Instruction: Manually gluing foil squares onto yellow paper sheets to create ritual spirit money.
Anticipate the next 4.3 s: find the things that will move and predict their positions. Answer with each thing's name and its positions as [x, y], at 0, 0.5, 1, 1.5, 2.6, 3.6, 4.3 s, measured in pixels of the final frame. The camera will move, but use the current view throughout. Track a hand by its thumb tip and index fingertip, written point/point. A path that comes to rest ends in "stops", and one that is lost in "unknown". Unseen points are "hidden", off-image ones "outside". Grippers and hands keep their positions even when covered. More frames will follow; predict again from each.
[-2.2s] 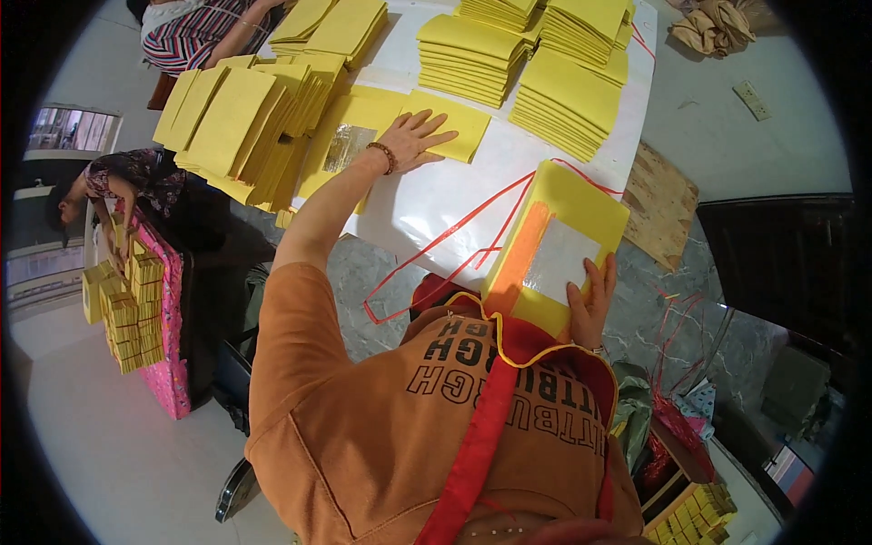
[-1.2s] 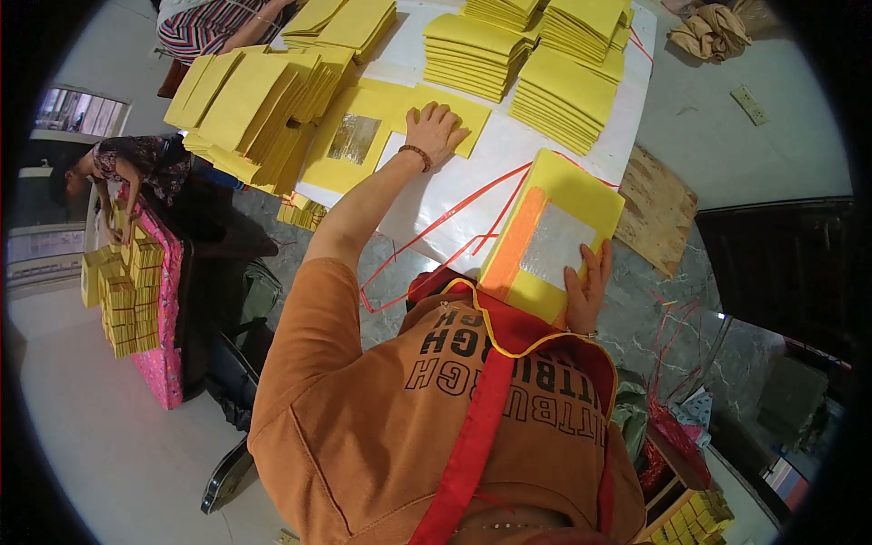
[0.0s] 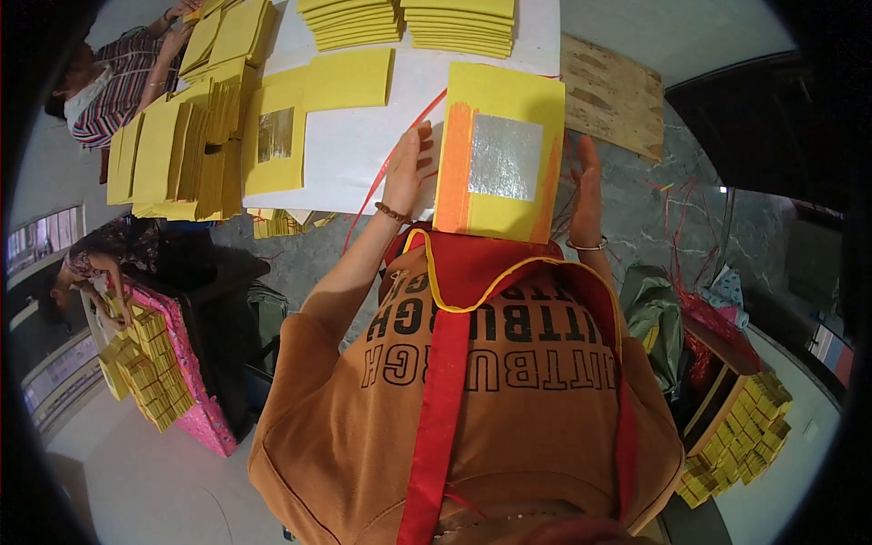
left hand: [411, 136]/[429, 130] [452, 238]/[472, 198] [461, 199]/[459, 195] [457, 189]/[461, 192] [454, 214]/[466, 178] [451, 154]/[455, 154] [454, 159]/[453, 122]
right hand: [593, 172]/[584, 143] [538, 192]/[532, 182] [558, 179]/[536, 181] [563, 174]/[536, 179] [541, 196]/[534, 179] [543, 171]/[547, 153] [543, 166]/[550, 158]

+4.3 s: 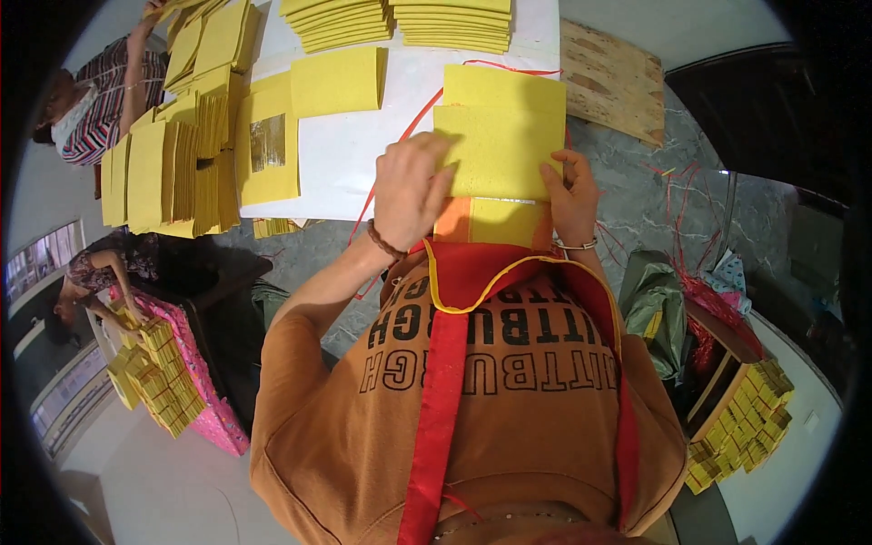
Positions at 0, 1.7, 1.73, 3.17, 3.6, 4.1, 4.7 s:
yellow foil paper bundle: [499, 153] [333, 77] stops
left hand: [452, 168]/[449, 132] [320, 103]/[332, 73] [324, 104]/[338, 75] [458, 230]/[475, 199] [455, 202]/[459, 201] [456, 188]/[457, 193] [441, 200]/[470, 165]
right hand: [544, 167]/[551, 158] [571, 161]/[568, 147] [570, 164]/[567, 150] [523, 191]/[530, 169] [581, 168]/[537, 174] [577, 170]/[538, 168] [540, 189]/[538, 175]

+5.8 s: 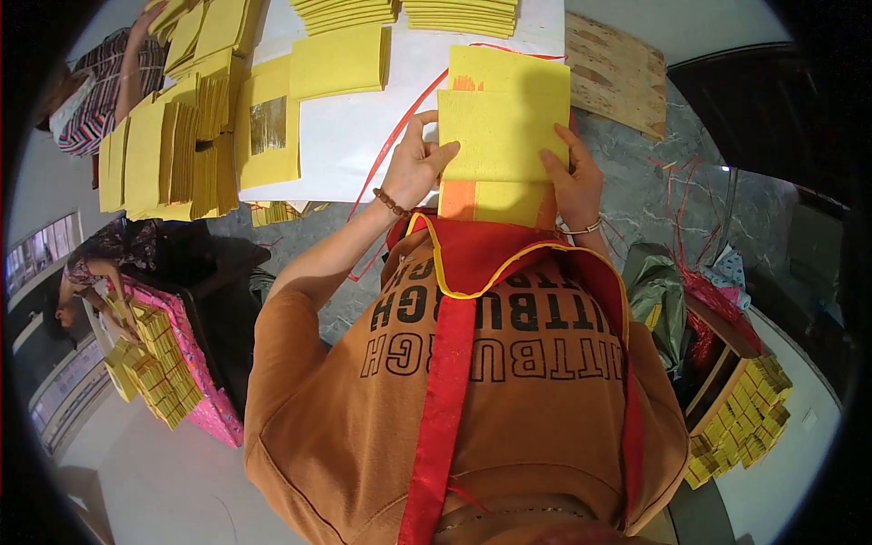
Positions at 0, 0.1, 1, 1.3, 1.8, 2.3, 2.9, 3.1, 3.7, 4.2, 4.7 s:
yellow foil paper bundle: [503, 136] [502, 137] [498, 139] [508, 128] [341, 59] [352, 60] [339, 60] stops
left hand: [455, 144]/[444, 122] [450, 149]/[434, 119] [488, 186]/[516, 154] [484, 154]/[509, 129] [316, 78]/[338, 51] [328, 91]/[353, 59] [405, 125]/[426, 90] [451, 220]/[478, 188] [450, 189]/[448, 187] stops
right hand: [544, 154]/[555, 130] [544, 154]/[555, 129] [553, 170]/[553, 150] [576, 164]/[575, 140] [592, 160]/[574, 142] [571, 166]/[570, 147] [528, 184]/[535, 156] [523, 182]/[532, 155] [568, 162]/[539, 159] [570, 159]/[539, 159] [570, 164]/[542, 149]

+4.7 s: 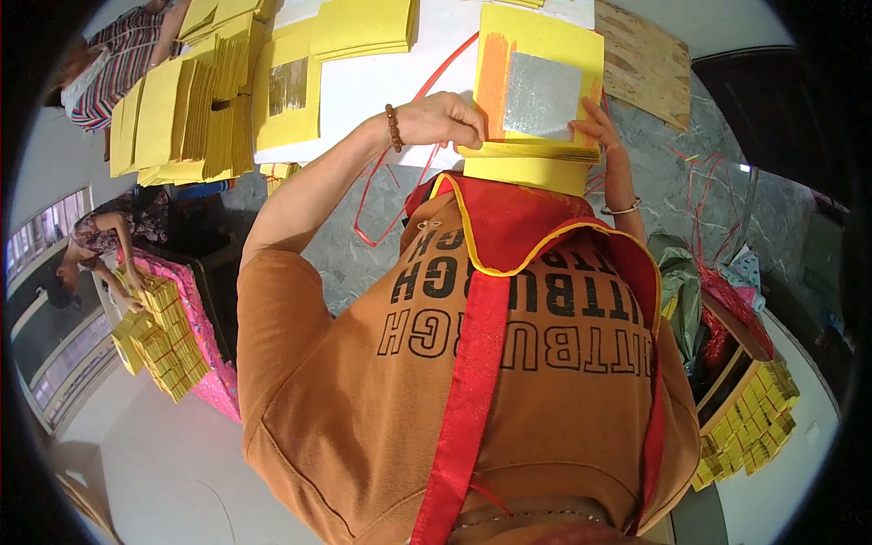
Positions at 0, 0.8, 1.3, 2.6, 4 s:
left hand: [480, 145]/[480, 150] [480, 147]/[474, 153] [477, 149]/[468, 153] [475, 123]/[470, 127] [512, 174]/[533, 121]
right hand: [599, 135]/[569, 120] [610, 172]/[575, 118] [606, 174]/[575, 119] [574, 134]/[576, 116] [563, 119]/[579, 107]

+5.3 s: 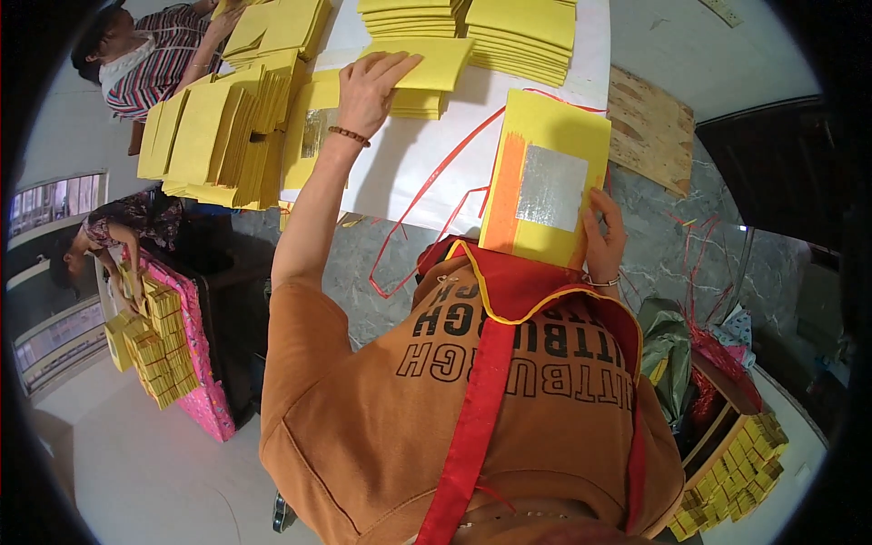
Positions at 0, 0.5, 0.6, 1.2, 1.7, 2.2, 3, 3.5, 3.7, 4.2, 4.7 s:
yellow foil paper bundle: [416, 63] [405, 84] stops
yellow foil paper bundle: [548, 184] [548, 184] [548, 184] [548, 184] [546, 182] [547, 179] [549, 178] [544, 208] [545, 193] [543, 183] [541, 184]
left hand: [390, 82]/[418, 58] [394, 112]/[413, 82] [395, 115]/[411, 81] [448, 152]/[461, 109] [501, 243]/[508, 231] [500, 217]/[501, 217] [495, 233]/[503, 212] [488, 225]/[500, 214] [496, 205]/[497, 196] [500, 178]/[494, 181] [519, 251]/[546, 206]
right hand: [587, 213]/[591, 194] [587, 212]/[588, 199] [585, 213]/[587, 198] [578, 215]/[583, 199] [581, 209]/[582, 198] [606, 201]/[584, 197] [575, 226]/[575, 210] [578, 260]/[574, 245] [578, 235]/[578, 223] [579, 202]/[598, 182] [573, 203]/[586, 189]

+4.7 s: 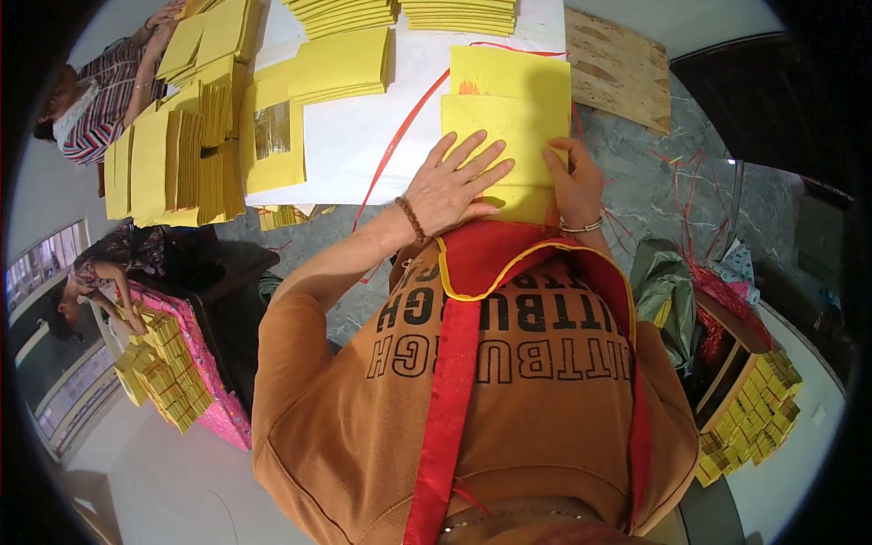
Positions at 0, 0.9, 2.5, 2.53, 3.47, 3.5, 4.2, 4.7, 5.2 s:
yellow foil paper bundle: [504, 140] [504, 136] [340, 63] stops
left hand: [491, 214]/[511, 163] [501, 170]/[522, 139] [362, 96]/[369, 55] [384, 111]/[395, 71] [468, 177]/[470, 176] [468, 177]/[470, 177] [470, 175]/[465, 179] [474, 183]/[474, 175] [443, 184]/[467, 170]
right hand: [542, 155]/[554, 138] [566, 171]/[561, 152] [540, 192]/[544, 165] [540, 191]/[544, 165] [575, 166]/[546, 162] [576, 166]/[546, 162] [584, 171]/[548, 163] [547, 182]/[544, 166] [560, 197]/[558, 182]

